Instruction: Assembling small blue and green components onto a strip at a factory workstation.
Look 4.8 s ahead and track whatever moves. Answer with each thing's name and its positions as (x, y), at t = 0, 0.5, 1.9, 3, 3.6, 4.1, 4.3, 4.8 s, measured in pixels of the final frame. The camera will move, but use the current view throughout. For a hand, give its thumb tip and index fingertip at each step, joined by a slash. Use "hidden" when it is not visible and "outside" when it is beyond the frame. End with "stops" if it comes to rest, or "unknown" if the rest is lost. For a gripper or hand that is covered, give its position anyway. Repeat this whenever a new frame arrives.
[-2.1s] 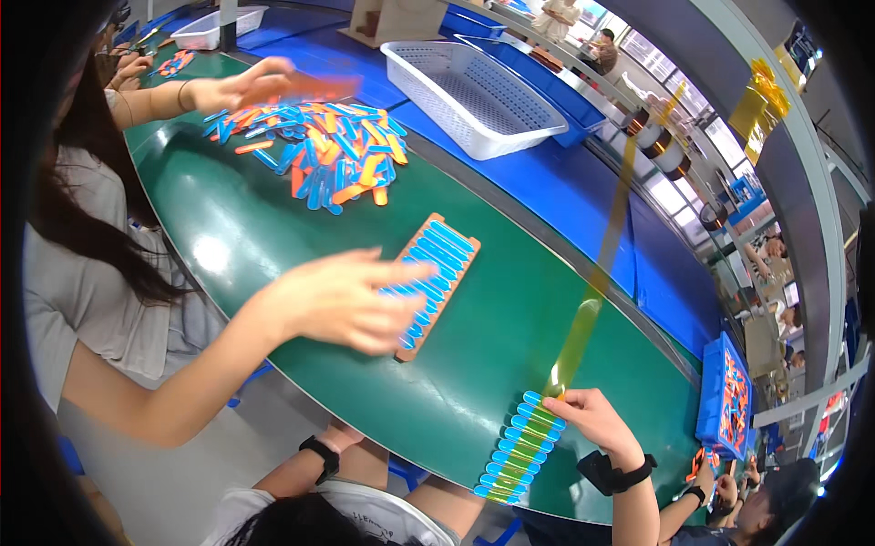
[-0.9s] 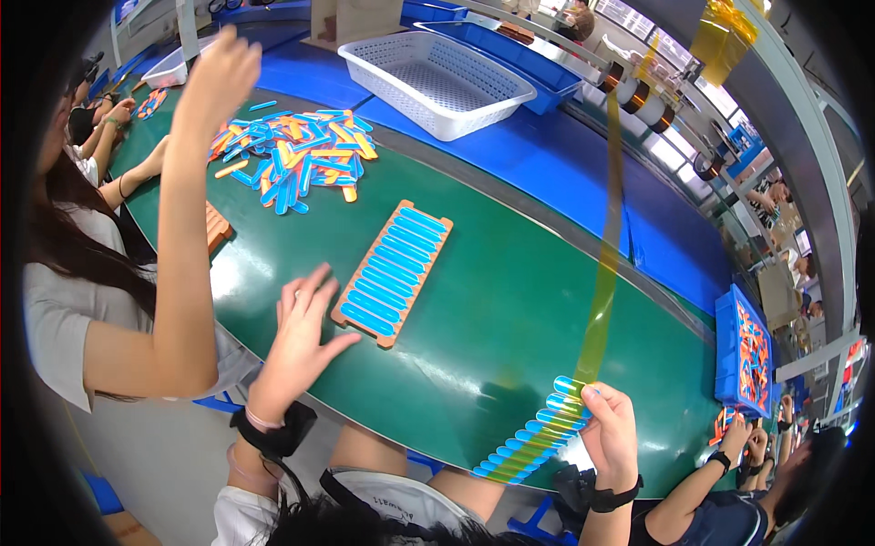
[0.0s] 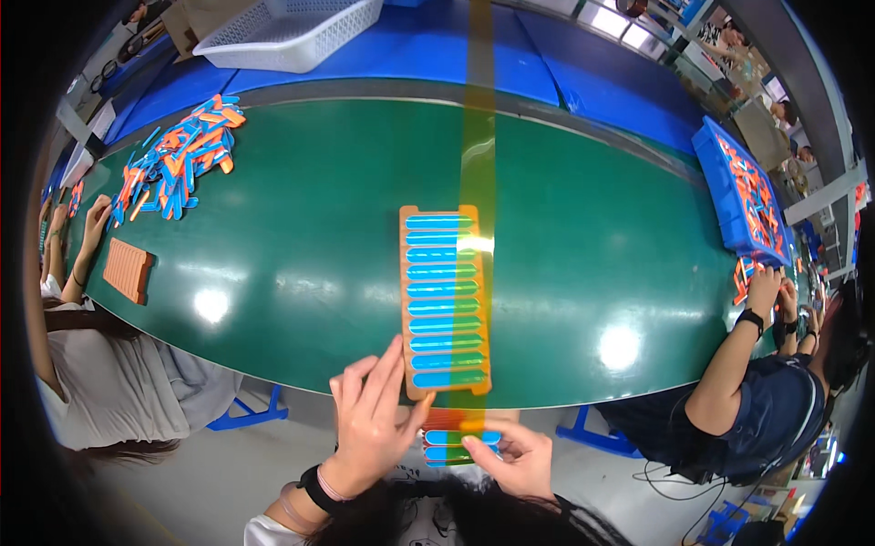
yellow tape strip with blue pieces: (462, 440) (469, 444) (469, 411) (463, 331) (535, 334) (527, 334) (518, 334) (471, 337)
orange grooved tray: (444, 300) (470, 329) (472, 328) (469, 329) (466, 323) (398, 185) (317, 128) (305, 117)
left hand: (419, 401)/(400, 355) (432, 426)/(418, 381) (435, 313)/(449, 295) (485, 165)/(491, 180) (435, 309)/(497, 232) (362, 209)/(344, 149) (306, 153)/(284, 116) (384, 164)/(375, 151)
right hand: (466, 445)/(470, 425) (487, 427)/(517, 420) (475, 396)/(509, 381) (493, 199)/(521, 190) (595, 239)/(579, 255) (562, 259)/(553, 277) (552, 257)/(542, 276) (489, 267)/(483, 268)

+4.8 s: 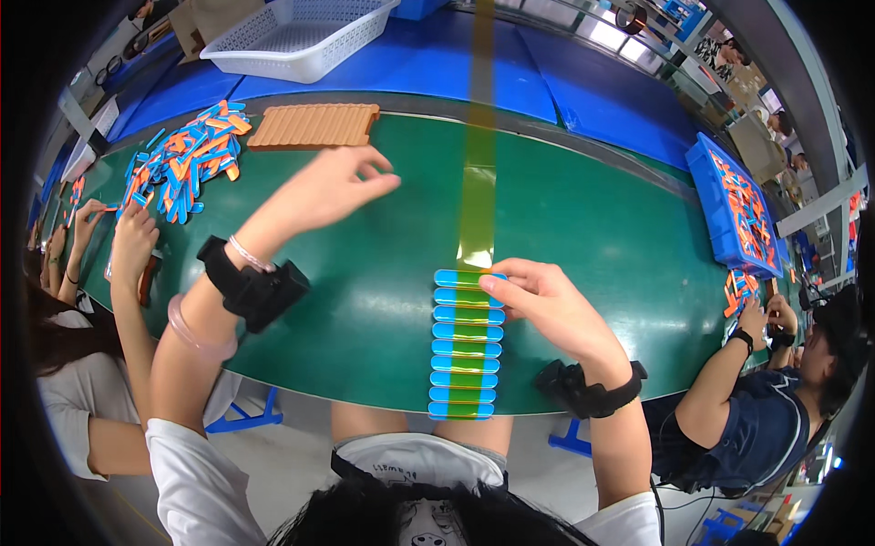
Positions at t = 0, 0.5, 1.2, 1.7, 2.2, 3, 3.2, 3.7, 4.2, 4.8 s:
left hand: (383, 181)/(374, 168) (404, 175)/(430, 189) (551, 297)/(561, 286) (698, 451)/(691, 417) (755, 510)/(752, 479) outside/(718, 533) outside/(710, 536) (599, 309)/(603, 295) (389, 178)/(404, 191) (389, 183)/(405, 199)
right hand: (483, 280)/(477, 281) (527, 203)/(510, 191) (471, 203)/(469, 200) (475, 215)/(476, 216) (471, 217)/(482, 217) (478, 213)/(491, 203) (481, 222)/(501, 197) (525, 202)/(509, 190) (536, 205)/(531, 202) (501, 212)/(495, 195)

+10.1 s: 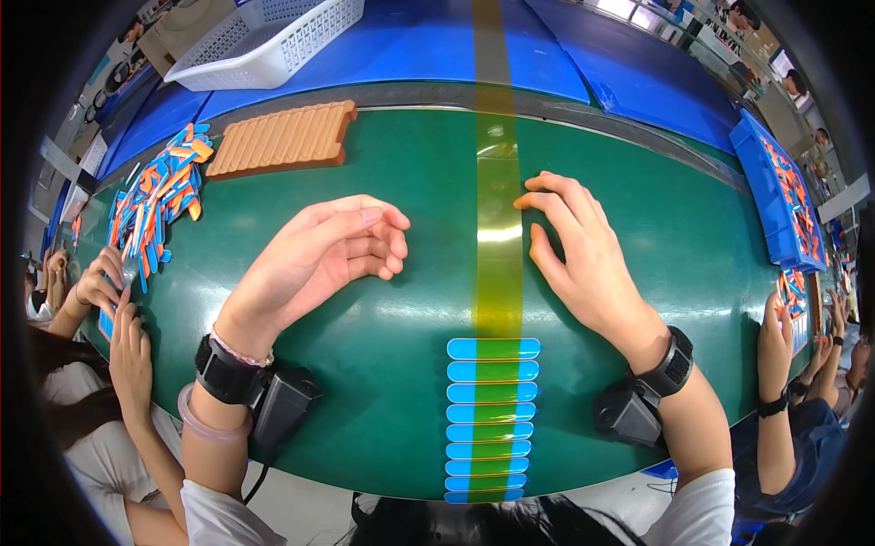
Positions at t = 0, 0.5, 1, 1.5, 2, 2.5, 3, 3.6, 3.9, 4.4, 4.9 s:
yellow tape strip with blue pieces: (491, 420) (491, 420) (491, 420) (491, 420) (491, 420) (491, 420) (491, 420) (479, 428) (478, 448) (531, 481) (498, 503)
orange grooved tray: (109, 324) (109, 324) (109, 324) (109, 324) (109, 324) (109, 324) (109, 324) (176, 299) (206, 305) (363, 383) (405, 408)

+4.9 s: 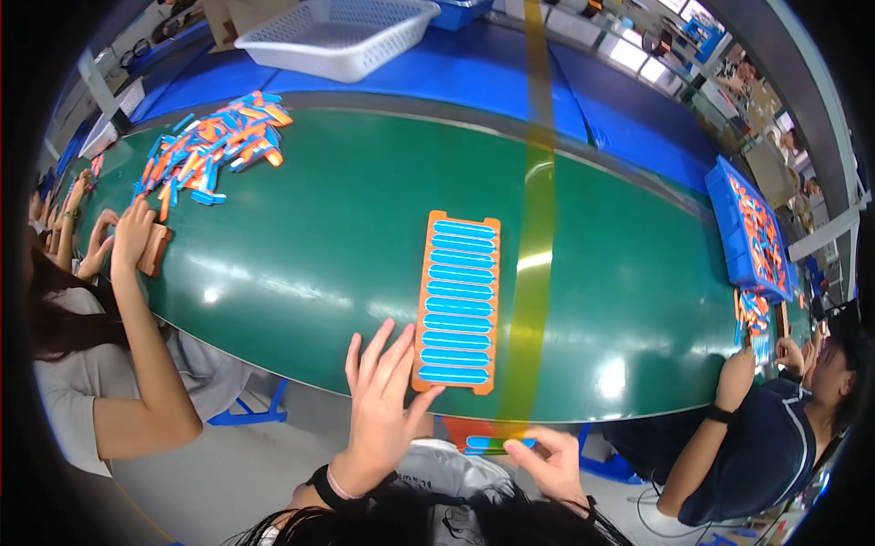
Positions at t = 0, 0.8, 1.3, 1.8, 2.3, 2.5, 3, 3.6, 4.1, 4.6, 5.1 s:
yellow tape strip with blue pieces: (495, 440) (501, 442) (504, 441) (507, 429) (510, 415) (512, 406) (520, 338) (522, 332) (573, 323) (578, 338) (530, 351)
orange grooved tray: (459, 302) (519, 332) (522, 327) (522, 327) (522, 327) (522, 327) (522, 327) (522, 327) (522, 327) (490, 300) (403, 137)
left hand: (437, 391)/(423, 343) (474, 424)/(467, 379) (462, 426)/(468, 415) (455, 439)/(453, 441) (461, 440)/(458, 443) (472, 444)/(470, 438) (536, 152)/(524, 170) (550, 194)/(547, 211) (591, 107)/(614, 140) (449, 364)/(510, 294) (423, 176)/(399, 121)
right hand: (508, 443)/(507, 435) (523, 428)/(549, 424) (521, 426)/(548, 426) (538, 420)/(567, 418) (556, 400)/(572, 381) (532, 400)/(549, 379) (516, 402)/(540, 379) (537, 252)/(553, 243) (578, 256)/(561, 263) (598, 286)/(572, 270) (537, 309)/(525, 271)

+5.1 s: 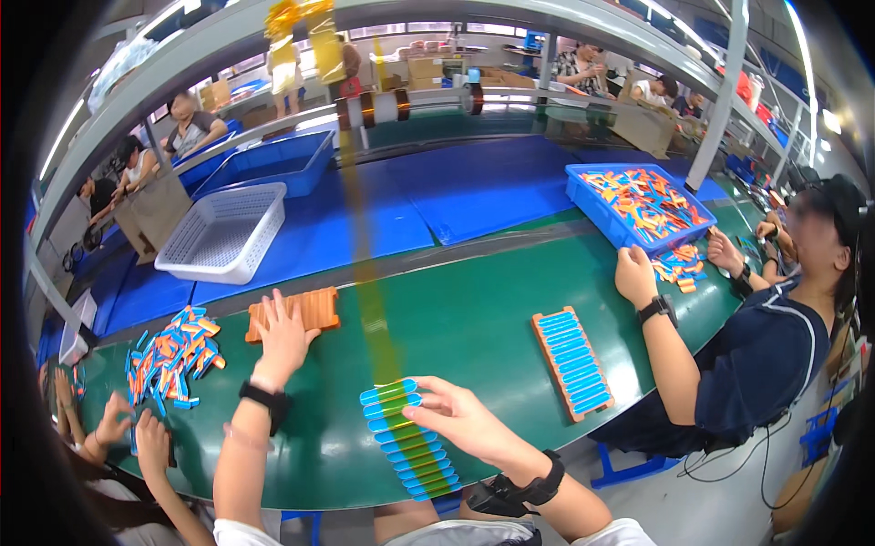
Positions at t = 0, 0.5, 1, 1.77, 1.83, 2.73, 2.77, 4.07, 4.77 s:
yellow tape strip with blue pieces: (410, 441) (375, 451) (359, 458) (384, 442) (388, 441) (462, 508) (461, 509) (459, 498) (445, 474)
orange grooved tray: (573, 362) (577, 356) (518, 395) (426, 438) (426, 438) (398, 410) (400, 412) (426, 423) (426, 423)
left hand: (323, 336)/(289, 301) (330, 392)/(350, 396) (318, 391)/(338, 395) (356, 385)/(356, 391) (354, 382)/(355, 390) (421, 477)/(389, 442) (419, 481)/(389, 446) (426, 507)/(422, 510) (428, 508)/(424, 508)
right hand: (406, 411)/(398, 385) (572, 420)/(618, 373) (518, 463)/(567, 400) (373, 386)/(370, 385) (368, 382)/(365, 384) (471, 502)/(473, 492) (471, 499)/(474, 486) (472, 485)/(490, 475) (452, 458)/(472, 444)

